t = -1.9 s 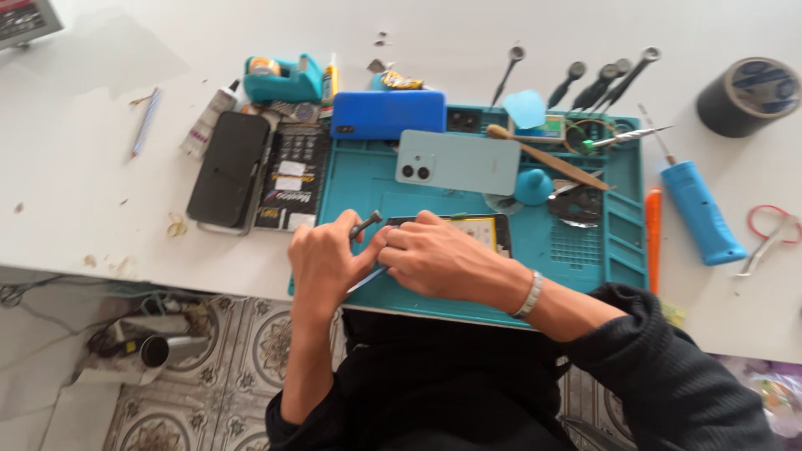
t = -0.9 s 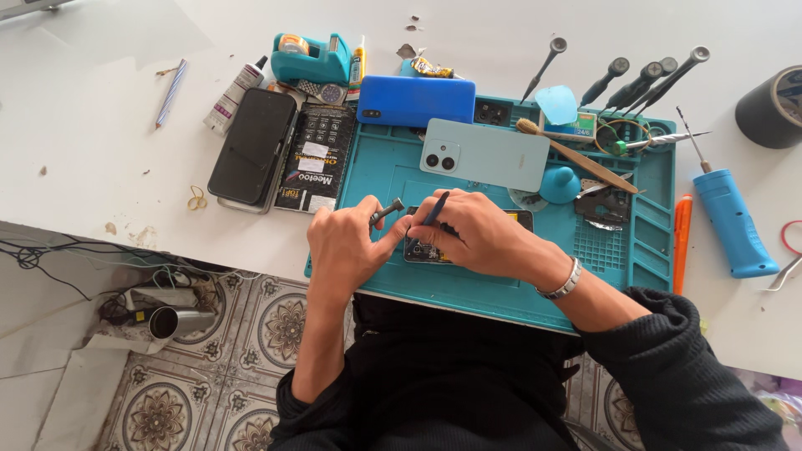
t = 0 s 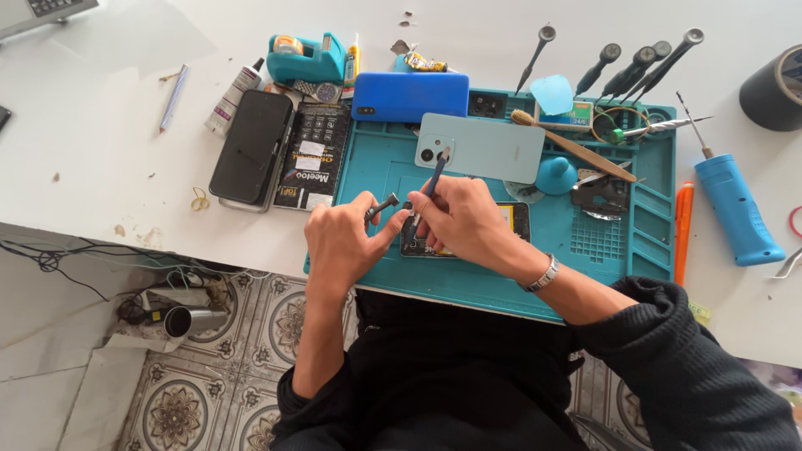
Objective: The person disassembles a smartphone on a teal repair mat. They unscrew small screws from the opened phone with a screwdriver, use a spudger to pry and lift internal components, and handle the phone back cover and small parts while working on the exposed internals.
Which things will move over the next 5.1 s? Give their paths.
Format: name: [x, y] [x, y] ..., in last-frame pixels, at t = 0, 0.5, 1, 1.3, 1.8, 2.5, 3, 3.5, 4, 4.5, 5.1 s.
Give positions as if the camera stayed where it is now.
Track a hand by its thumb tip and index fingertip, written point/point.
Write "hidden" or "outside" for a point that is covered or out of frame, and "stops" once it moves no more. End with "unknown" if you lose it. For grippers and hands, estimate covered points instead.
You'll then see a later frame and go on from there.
dark blue spudger: [430, 189] [426, 193] [426, 195] [420, 206] [433, 187] [434, 195] [433, 189] [390, 247] [375, 267] [374, 260] [378, 237]
right hand: [412, 195]/[422, 214] [412, 204]/[415, 219] [409, 211]/[417, 220] [403, 227]/[404, 224] [415, 197]/[423, 209] [420, 194]/[423, 199] [421, 193]/[425, 207] [407, 253]/[419, 244] [413, 256]/[424, 253] [405, 247]/[416, 243] [411, 253]/[404, 239]

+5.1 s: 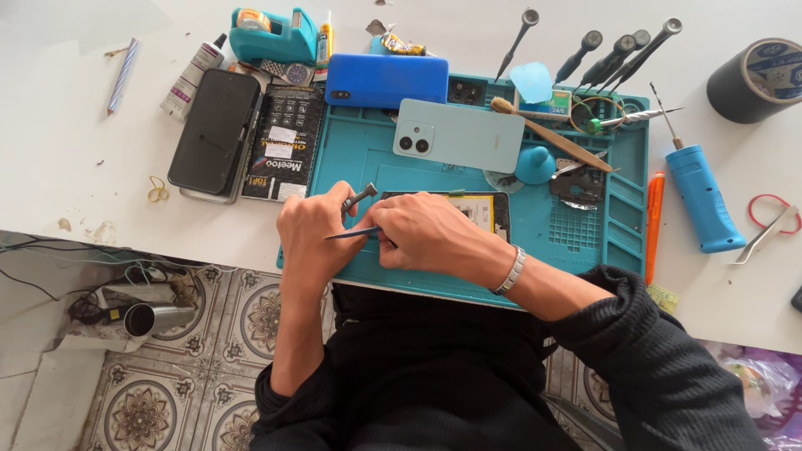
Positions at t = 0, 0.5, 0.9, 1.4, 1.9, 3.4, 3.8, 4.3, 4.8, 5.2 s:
dark blue spudger: [358, 232] [364, 227] [362, 230] [360, 245] [367, 250] [381, 237] [414, 185] [408, 195] [418, 237] [422, 189]
dark precision screwdriver with ribbed grip: [351, 202] [351, 201] [351, 202] [352, 202] [355, 205] [360, 207] [362, 208] [361, 207] [369, 207] [368, 208]
left hand: [380, 207]/[344, 215] [382, 209]/[345, 215] [382, 207]/[346, 216] [387, 206]/[348, 220] [391, 205]/[350, 222] [392, 216]/[357, 220] [399, 210]/[358, 222] [393, 212]/[357, 222] [405, 209]/[364, 223] [403, 211]/[362, 224]
right hand: [393, 248]/[385, 233] [391, 249]/[381, 233] [393, 254]/[403, 244] [389, 251]/[405, 245] [393, 256]/[407, 247] [389, 248]/[382, 234] [396, 213]/[403, 206] [389, 222]/[397, 216] [399, 255]/[409, 242] [406, 203]/[414, 212]

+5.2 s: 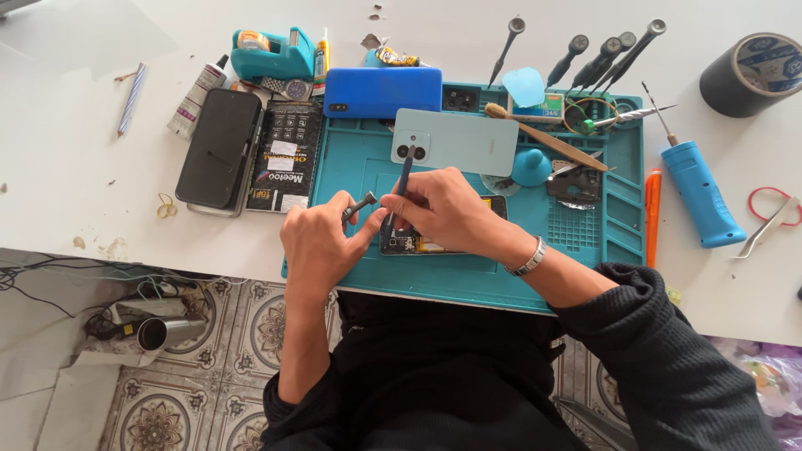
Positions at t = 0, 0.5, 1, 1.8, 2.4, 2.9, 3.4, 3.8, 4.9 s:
dark blue spudger: [401, 189] [403, 184] [402, 180] [396, 190] [398, 178] [399, 178] [396, 182] [399, 182] [380, 248]
left hand: [385, 212]/[347, 227] [385, 210]/[347, 225] [384, 209]/[344, 224] [380, 204]/[345, 219] [377, 203]/[342, 217] [380, 206]/[342, 219] [379, 207]/[341, 222] [380, 207]/[341, 221] [367, 217]/[340, 221]
right hand: [385, 203]/[395, 213] [387, 189]/[401, 211] [386, 185]/[397, 206] [377, 212]/[389, 216] [380, 189]/[393, 207] [381, 183]/[398, 207] [381, 183]/[393, 206] [383, 183]/[398, 207] [374, 245]/[359, 229]

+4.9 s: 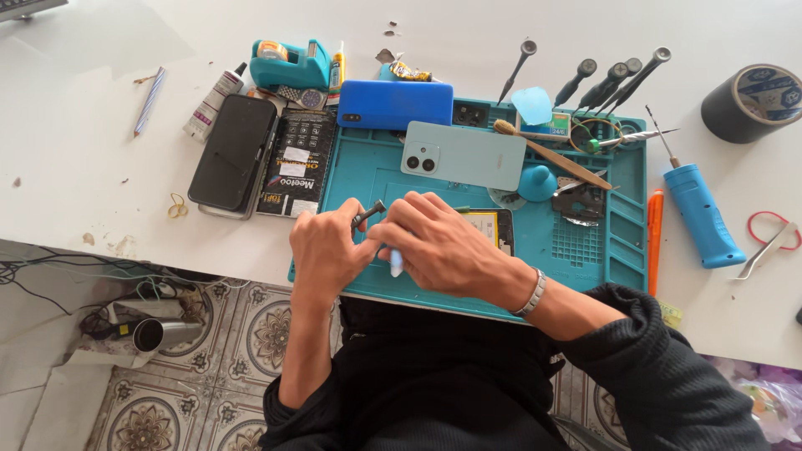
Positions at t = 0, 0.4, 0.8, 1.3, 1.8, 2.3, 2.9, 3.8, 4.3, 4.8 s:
dark blue spudger: [396, 259] [415, 214] [409, 217] [411, 212] [420, 199] [423, 203] [419, 227] [433, 200] stops
dark precision screwdriver with ribbed grip: [360, 218] [361, 220] [361, 221] [366, 222] [372, 221] [377, 220] [380, 221] [382, 232] stops
left hand: [381, 229]/[355, 231] [393, 222]/[358, 234] [397, 222]/[359, 235] [399, 222]/[362, 234] [403, 222]/[364, 234] [407, 223]/[368, 234] [412, 222]/[371, 235] [397, 221]/[375, 212] [399, 225]/[382, 219] [398, 225]/[381, 220]
right hand: [390, 256]/[378, 240] [402, 232]/[402, 224] [401, 236]/[398, 229] [402, 230]/[402, 227] [406, 204]/[414, 215] [413, 215]/[418, 221] [410, 240]/[416, 233] [420, 201]/[425, 216] stops

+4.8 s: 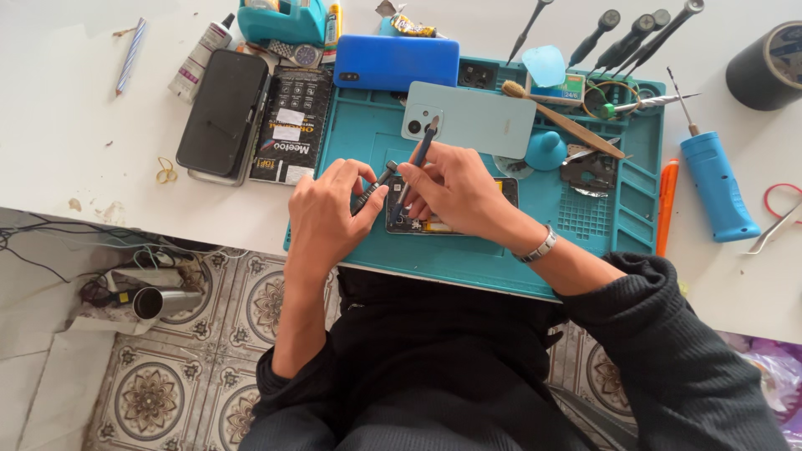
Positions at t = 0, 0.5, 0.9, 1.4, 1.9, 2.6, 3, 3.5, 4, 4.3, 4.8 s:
dark blue spudger: [417, 164] [421, 160] [419, 165] [411, 165] [401, 167] [426, 129] [493, 85] [494, 88] [542, 67] [559, 59] [612, 211]
left hand: [384, 188]/[367, 183] [375, 223]/[363, 217] [384, 239]/[373, 227] [382, 239]/[371, 227] [376, 240]/[375, 233] [372, 239]/[369, 229] [367, 226]/[360, 231] [379, 212]/[369, 215] [446, 167]/[445, 163] [454, 174]/[453, 172] [457, 143]/[432, 147]
right hand: [403, 167]/[410, 179] [402, 160]/[411, 178] [398, 161]/[412, 183] [395, 165]/[400, 181] [391, 170]/[392, 182] [419, 128]/[415, 141] [486, 74]/[472, 90] [482, 79]/[472, 91] [517, 69]/[516, 79] [557, 65]/[547, 78] [602, 210]/[596, 211]

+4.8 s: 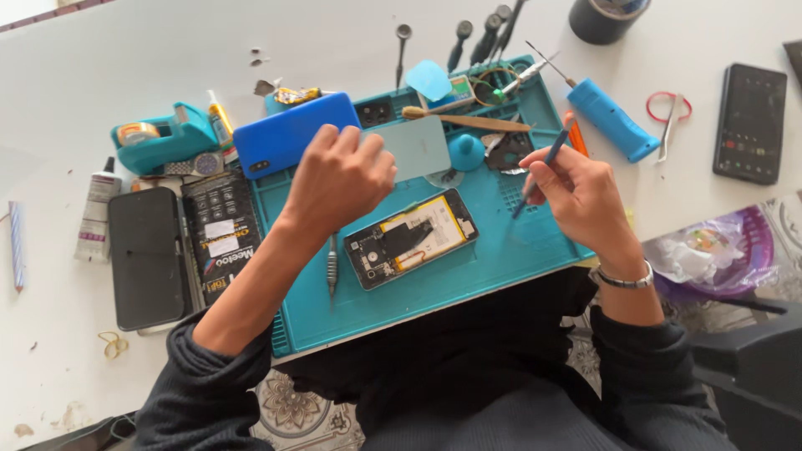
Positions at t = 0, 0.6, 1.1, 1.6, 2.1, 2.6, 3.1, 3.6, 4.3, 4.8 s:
dark blue spudger: [543, 167] [511, 199] [412, 164] [503, 141] [602, 139] stops
dark precision screwdriver with ribbed grip: [332, 266] [332, 266] [332, 266] [334, 243] [470, 187] [514, 171] [516, 170] [530, 160] [515, 155] [519, 158]
left hand: [385, 165]/[365, 179] [364, 198]/[320, 199] [350, 220]/[321, 213] [347, 218]/[340, 208] [436, 202]/[444, 177] unknown
right hand: [531, 165]/[527, 168] [510, 206]/[513, 197] [420, 174]/[435, 164] [494, 158]/[492, 143] [468, 210]/[476, 179] [482, 195]/[514, 150] [494, 200]/[530, 151] [503, 180]/[538, 137] [496, 170]/[534, 137] [499, 181]/[533, 146]

